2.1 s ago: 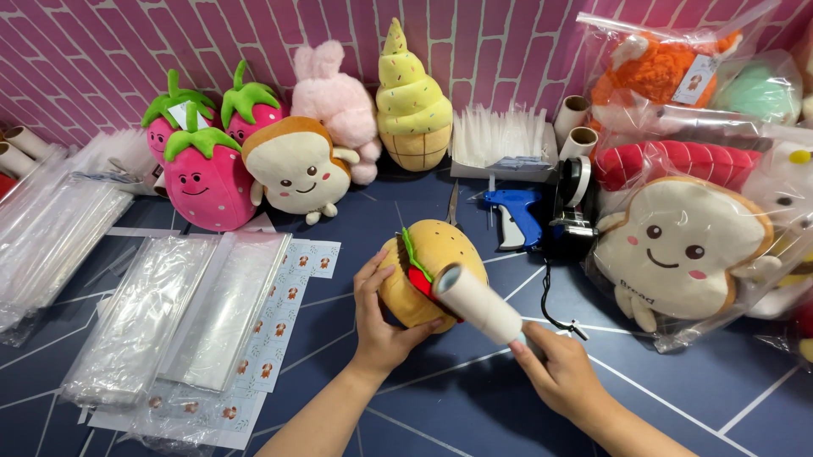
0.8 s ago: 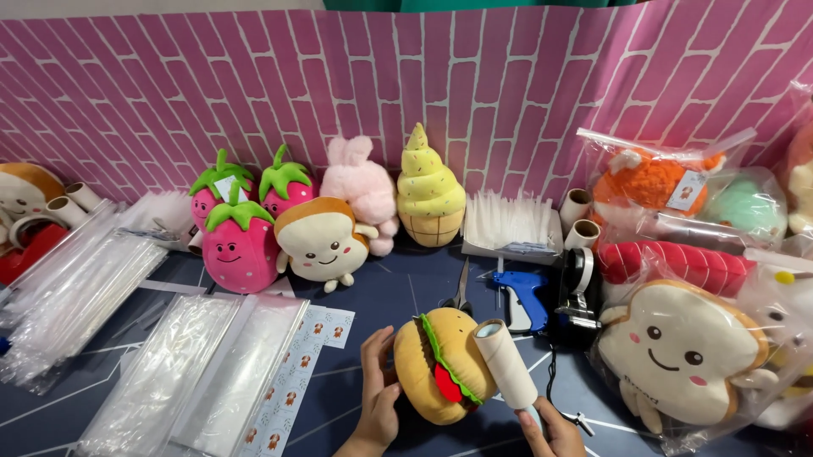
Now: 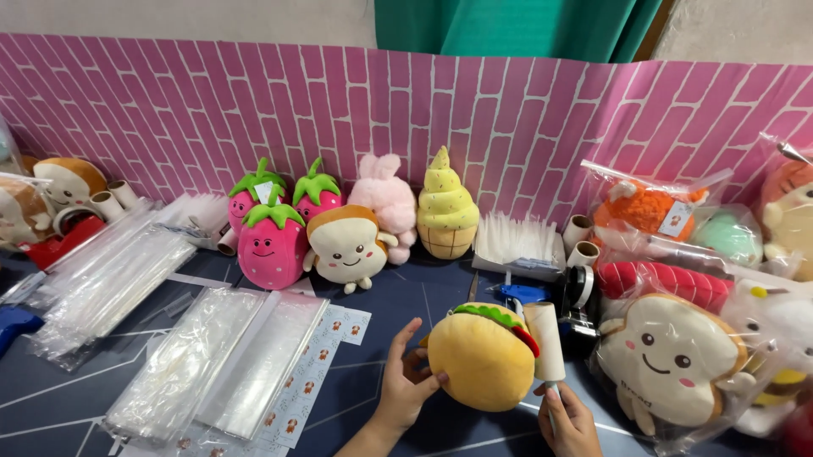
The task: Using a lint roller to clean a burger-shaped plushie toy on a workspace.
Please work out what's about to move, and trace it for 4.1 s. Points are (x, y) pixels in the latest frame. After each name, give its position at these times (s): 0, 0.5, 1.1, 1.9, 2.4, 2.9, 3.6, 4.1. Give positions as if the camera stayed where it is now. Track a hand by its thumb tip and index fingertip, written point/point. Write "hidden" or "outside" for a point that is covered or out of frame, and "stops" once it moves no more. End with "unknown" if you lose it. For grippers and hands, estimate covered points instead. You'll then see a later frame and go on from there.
burger plush toy: (481, 357) (470, 366) (465, 358) (454, 345) (449, 349) (448, 345) (467, 354) (473, 352)
lint roller with light blue handle: (545, 345) (532, 353) (557, 348) (560, 345) (560, 345) (556, 348) (502, 353) (483, 400)
left hand: (446, 374)/(418, 322) (438, 373)/(425, 338) (447, 374)/(424, 324) (447, 383)/(424, 327) (399, 344)/(402, 330) (448, 380)/(415, 316) (463, 391)/(437, 320) (458, 390)/(435, 323)
right hand: (550, 388)/(535, 394) (546, 396)/(532, 407) (568, 399)/(560, 396) (569, 396)/(561, 390) (569, 397)/(561, 391) (568, 400)/(562, 393) (538, 404)/(537, 384) (536, 444)/(529, 423)

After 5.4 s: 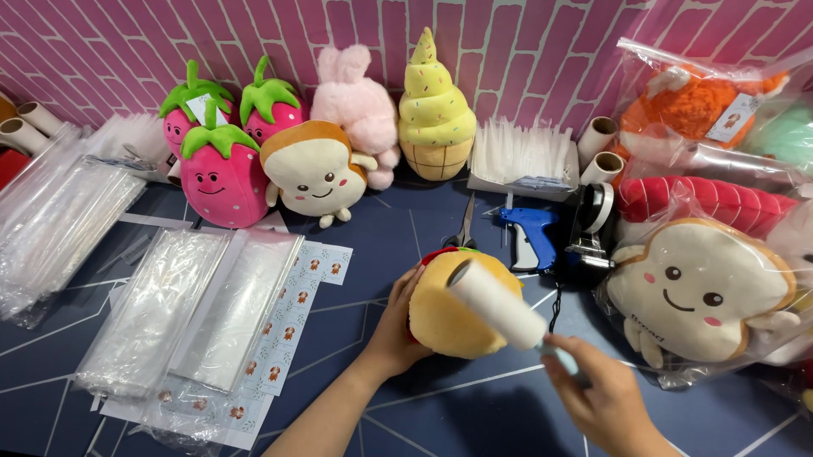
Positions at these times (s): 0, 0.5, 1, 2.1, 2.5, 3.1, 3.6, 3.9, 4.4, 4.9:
burger plush toy: (461, 302) (459, 291) (458, 291) (449, 287) (444, 285) (444, 284) (448, 289) (449, 287) (439, 299) (446, 306)
lint roller with light blue handle: (499, 307) (460, 354) (484, 335) (457, 357) (463, 327) (435, 341) (508, 292) (450, 367) (488, 322) (510, 294)
left hand: (448, 346)/(421, 266) (436, 323)/(411, 258) (448, 336)/(413, 258) (432, 323)/(400, 264) (440, 333)/(397, 261) (425, 317)/(392, 261) (440, 327)/(414, 272) (437, 324)/(413, 270) (443, 342)/(423, 264) (436, 340)/(416, 270)
right hand: (549, 365)/(546, 344) (513, 390)/(506, 371) (524, 369)/(525, 368) (521, 390)/(509, 368) (520, 368)/(513, 347) (493, 372)/(483, 352) (540, 337)/(538, 327) (497, 383)/(493, 369) (524, 360)/(514, 339) (542, 337)/(538, 330)

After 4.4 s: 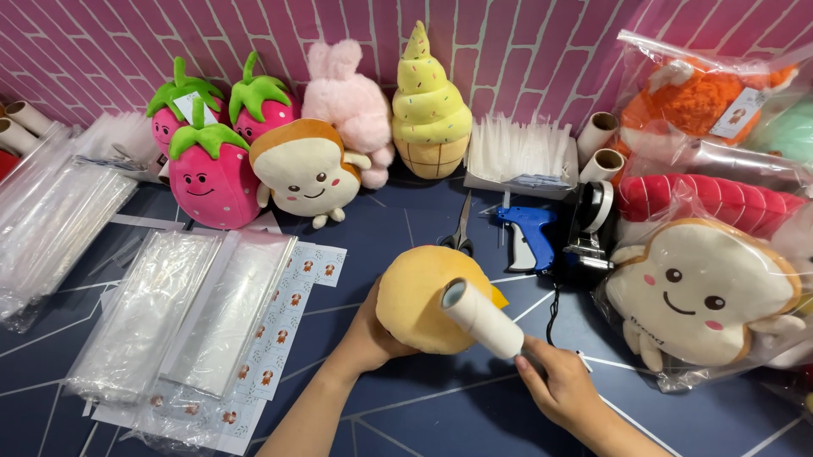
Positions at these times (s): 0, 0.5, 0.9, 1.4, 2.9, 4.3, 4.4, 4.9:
lint roller with light blue handle: (485, 321) (508, 292) (443, 375) (482, 321) (503, 314) (473, 334) (466, 337) (503, 300)
left hand: (437, 344)/(417, 263) (430, 341)/(410, 268) (420, 314)/(402, 263) (416, 321)/(408, 274) (427, 318)/(405, 268) (428, 325)/(392, 256) (425, 325)/(389, 259) (431, 323)/(401, 257)
right hand: (521, 360)/(511, 338) (539, 336)/(536, 329) (494, 388)/(490, 376) (519, 361)/(513, 351) (526, 356)/(531, 369) (506, 367)/(511, 370) (502, 369)/(503, 363) (527, 344)/(530, 355)

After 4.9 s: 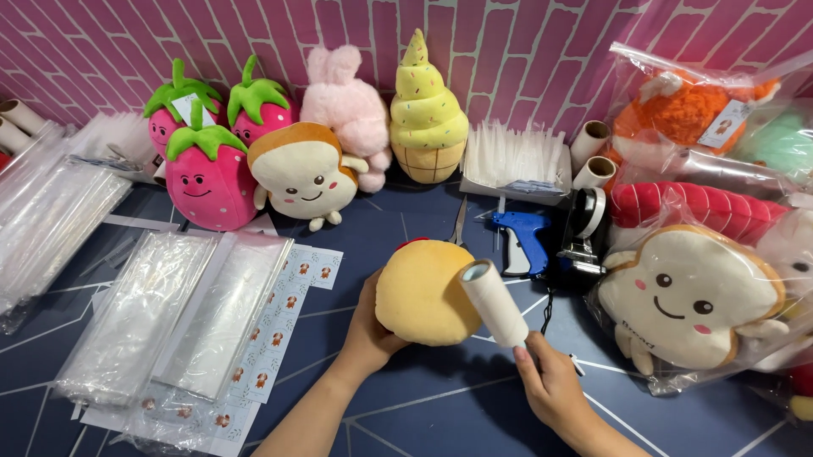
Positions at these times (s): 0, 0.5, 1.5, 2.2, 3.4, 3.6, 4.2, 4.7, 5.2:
burger plush toy: (429, 292) (443, 302) (450, 301) (444, 297) (418, 294) (419, 283) (417, 291) (444, 317) (434, 311)
lint roller with light blue handle: (497, 306) (508, 285) (433, 350) (452, 353) (490, 295) (424, 353) (528, 265) (507, 280) (533, 273)
left hand: (427, 328)/(397, 263) (431, 341)/(402, 272) (430, 346)/(414, 293) (424, 340)/(405, 279) (415, 335)/(364, 280) (406, 329)/(365, 270) (393, 327)/(417, 317) (434, 364)/(394, 292) (368, 310)/(367, 260)
right hand: (520, 350)/(523, 361) (531, 349)/(539, 328) (498, 394)/(483, 374) (508, 398)/(500, 375) (513, 362)/(522, 339) (477, 394)/(472, 376) (541, 330)/(548, 309) (523, 343)/(529, 322) (541, 337)/(549, 320)

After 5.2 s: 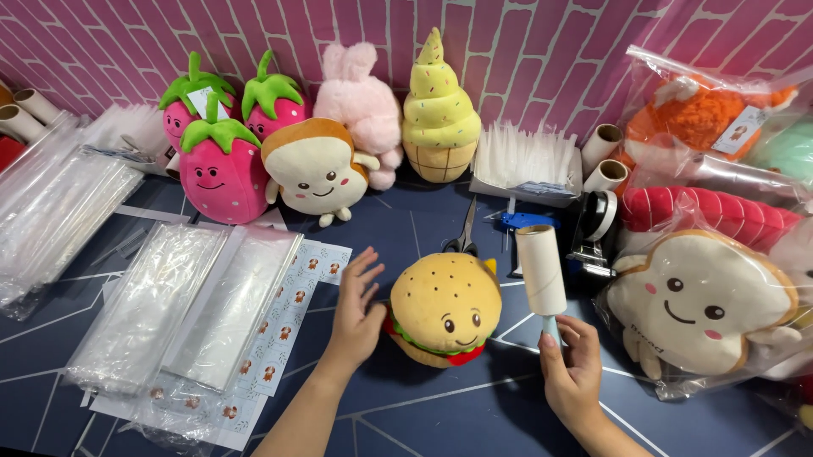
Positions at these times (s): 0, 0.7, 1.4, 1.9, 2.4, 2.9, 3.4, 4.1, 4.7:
burger plush toy: (443, 308) (455, 315) (460, 292) (460, 295) (459, 297) (453, 292) (447, 284) (445, 279) (440, 279)
lint roller with light blue handle: (542, 274) (535, 275) (494, 248) (468, 309) (498, 271) (506, 274) (460, 346) (482, 328) (479, 335)
left hand: (377, 306)/(378, 256) (441, 369)/(411, 268) (450, 338)/(426, 265) (449, 342)/(415, 259) (448, 342)/(421, 261) (443, 338)/(416, 259) (433, 328)/(408, 259) (433, 325)/(410, 259) (426, 324)/(404, 259)
right hand: (549, 338)/(557, 321) (545, 337)/(551, 319) (545, 300)/(535, 277) (531, 344)/(515, 319) (552, 321)/(542, 296) (562, 314)/(544, 305) (510, 355)/(514, 353) (518, 349)/(526, 352) (515, 355)/(520, 357)

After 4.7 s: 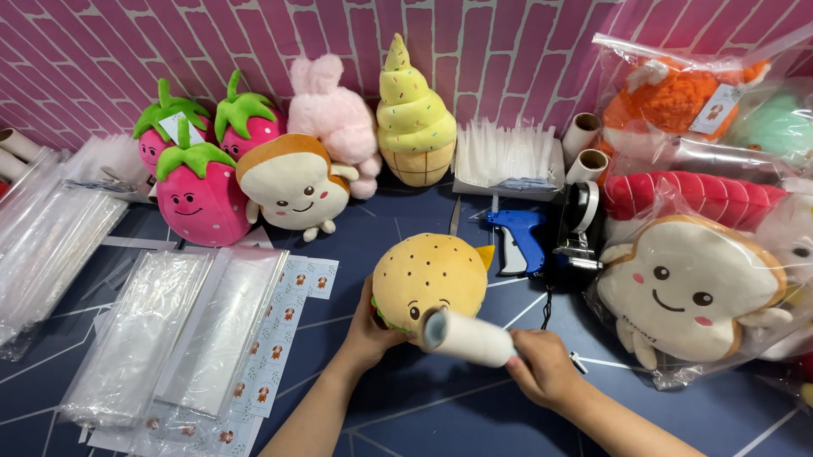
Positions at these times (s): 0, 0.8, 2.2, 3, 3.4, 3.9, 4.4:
burger plush toy: (428, 286) (437, 297) (447, 306) (458, 316) (459, 317) (458, 311) (455, 305)
lint roller with light blue handle: (471, 339) (492, 297) (499, 270) (493, 324) (493, 329) (495, 327) (445, 374)
left hand: (415, 334)/(391, 268) (428, 345)/(401, 274) (438, 351)/(399, 275) (440, 356)/(423, 301) (441, 354)/(423, 304) (446, 354)/(422, 300) (427, 339)/(419, 288)
right hand: (508, 358)/(514, 358) (536, 326)/(540, 306) (550, 319)/(554, 294) (563, 375)/(545, 348) (561, 380)/(543, 354) (563, 374)/(555, 352) (512, 400)/(496, 379)

